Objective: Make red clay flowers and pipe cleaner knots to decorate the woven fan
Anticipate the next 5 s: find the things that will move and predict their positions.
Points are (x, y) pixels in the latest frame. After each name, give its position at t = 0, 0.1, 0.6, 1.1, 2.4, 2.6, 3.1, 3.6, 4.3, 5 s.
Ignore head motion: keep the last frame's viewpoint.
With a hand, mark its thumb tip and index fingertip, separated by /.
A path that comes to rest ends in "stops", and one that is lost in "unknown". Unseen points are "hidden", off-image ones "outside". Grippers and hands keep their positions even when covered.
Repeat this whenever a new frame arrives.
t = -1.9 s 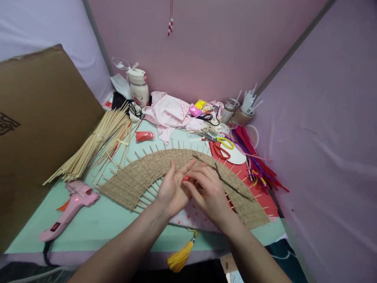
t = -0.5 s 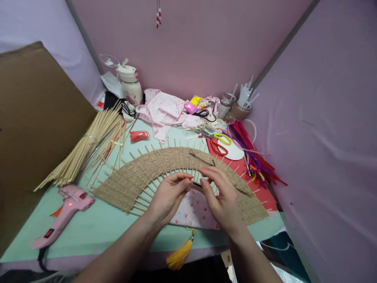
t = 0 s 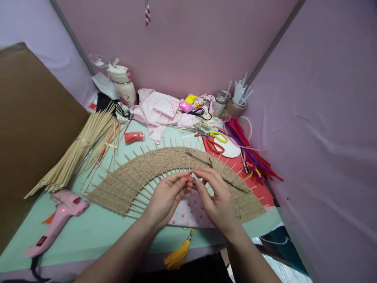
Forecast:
left hand: (190, 178)/(191, 173) (191, 178)/(190, 168) (186, 176)/(183, 165) (192, 182)/(190, 175) (158, 164)/(196, 164) (153, 163)/(191, 161) unknown
right hand: (199, 181)/(192, 173) (200, 181)/(193, 173) (195, 183)/(191, 181) (191, 188)/(186, 178) (156, 258)/(169, 181) (160, 256)/(173, 179) (157, 258)/(169, 177) (155, 263)/(161, 188) (176, 217)/(183, 162) (188, 187)/(186, 184)

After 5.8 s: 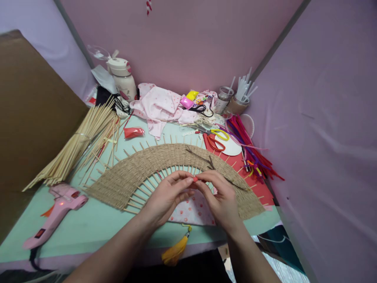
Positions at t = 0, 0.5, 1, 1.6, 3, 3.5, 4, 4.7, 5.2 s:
small red clay piece: (195, 179) (196, 185) (194, 188) (194, 179) hidden hidden hidden (188, 178) hidden
small red clay piece: hidden hidden hidden (237, 143) (231, 146) (234, 150) (236, 151) hidden hidden
left hand: (195, 180)/(192, 178) (197, 186)/(194, 183) (193, 190)/(195, 190) (198, 177)/(198, 182) (186, 171)/(191, 164) (186, 172)/(191, 166) (191, 177)/(191, 164) (175, 159)/(195, 156) (163, 157)/(192, 158)
right hand: (199, 181)/(194, 180) (199, 187)/(195, 186) (197, 193)/(199, 193) (236, 147)/(235, 148) (231, 152)/(228, 146) (239, 150)/(232, 149) (237, 151)/(234, 149) (191, 202)/(196, 163) (172, 252)/(173, 185)

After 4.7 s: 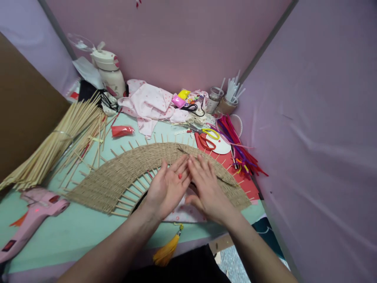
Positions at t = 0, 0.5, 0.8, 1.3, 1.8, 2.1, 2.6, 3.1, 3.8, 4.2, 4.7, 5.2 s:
small red clay piece: (180, 177) hidden hidden hidden hidden (178, 181) hidden hidden (206, 147) (200, 149) stops
left hand: (166, 158)/(187, 155) (153, 156)/(184, 157) (158, 158)/(189, 161) (157, 157)/(189, 158) (161, 161)/(192, 162) (162, 160)/(189, 160) (163, 157)/(190, 160) (167, 152)/(193, 156) (215, 178)/(216, 168) (210, 184)/(208, 167) stops
right hand: (182, 201)/(187, 162) (163, 253)/(164, 185) (164, 250)/(167, 183) (165, 245)/(166, 184) (169, 235)/(172, 173) (172, 224)/(178, 169) (168, 243)/(170, 181) (188, 204)/(179, 181) (206, 146)/(206, 147) (203, 151)/(200, 151) stops

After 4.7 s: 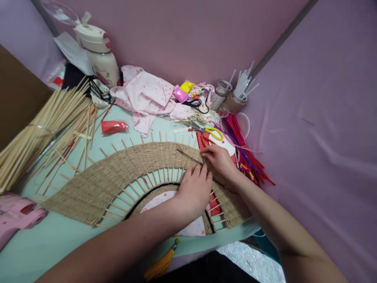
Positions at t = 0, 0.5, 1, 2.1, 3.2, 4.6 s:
left hand: (211, 193)/(209, 171) (211, 191)/(210, 172) (210, 189)/(210, 172) (210, 192)/(210, 173) (209, 199)/(211, 173) (193, 157)/(194, 156)
right hand: (204, 154)/(201, 154) (205, 153)/(201, 154) (204, 153)/(200, 154) (206, 156)/(200, 149) (205, 156)/(200, 150) (207, 151)/(206, 147)

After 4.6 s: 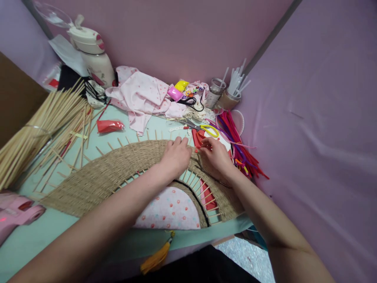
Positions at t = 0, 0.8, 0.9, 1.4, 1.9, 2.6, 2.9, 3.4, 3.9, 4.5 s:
small red clay piece: (218, 139) (218, 139) (218, 139) (218, 139) (218, 139) (218, 139) (218, 139) (219, 138) (228, 141) (200, 181)
left hand: (187, 153)/(189, 153) (185, 154)/(186, 153) (185, 154)/(186, 154) (184, 154)/(186, 154) (184, 155)/(185, 154) (185, 155)/(186, 154) (185, 154)/(186, 152) (183, 158)/(184, 147) (195, 157)/(196, 150) (205, 179)/(206, 179)
right hand: (202, 148)/(200, 144) (198, 151)/(194, 152) (199, 151)/(195, 151) (200, 155)/(196, 152) (202, 155)/(196, 149) (201, 158)/(195, 152) (223, 140)/(220, 139) (221, 138)/(220, 139) (230, 141)/(229, 141) (204, 194)/(207, 163)

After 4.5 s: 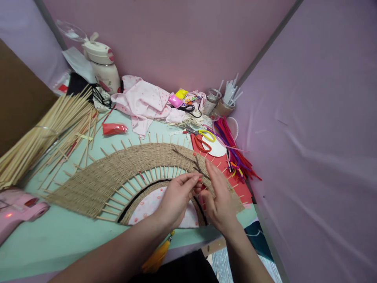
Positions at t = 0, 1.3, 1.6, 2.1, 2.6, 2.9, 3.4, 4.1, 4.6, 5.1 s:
left hand: (204, 177)/(204, 178) (171, 163)/(204, 167) (169, 161)/(201, 167) (171, 160)/(203, 165) (175, 161)/(196, 164) (180, 162)/(197, 166) (195, 173)/(198, 173) (200, 172)/(200, 175) (205, 171)/(203, 171) (205, 171)/(200, 163)
right hand: (203, 190)/(205, 163) (174, 231)/(191, 173) (169, 247)/(183, 180) (174, 228)/(190, 171) (197, 194)/(200, 164) (201, 180)/(197, 175) (201, 181)/(200, 180) (213, 178)/(209, 172) (210, 176)/(206, 170) (209, 175)/(205, 169)

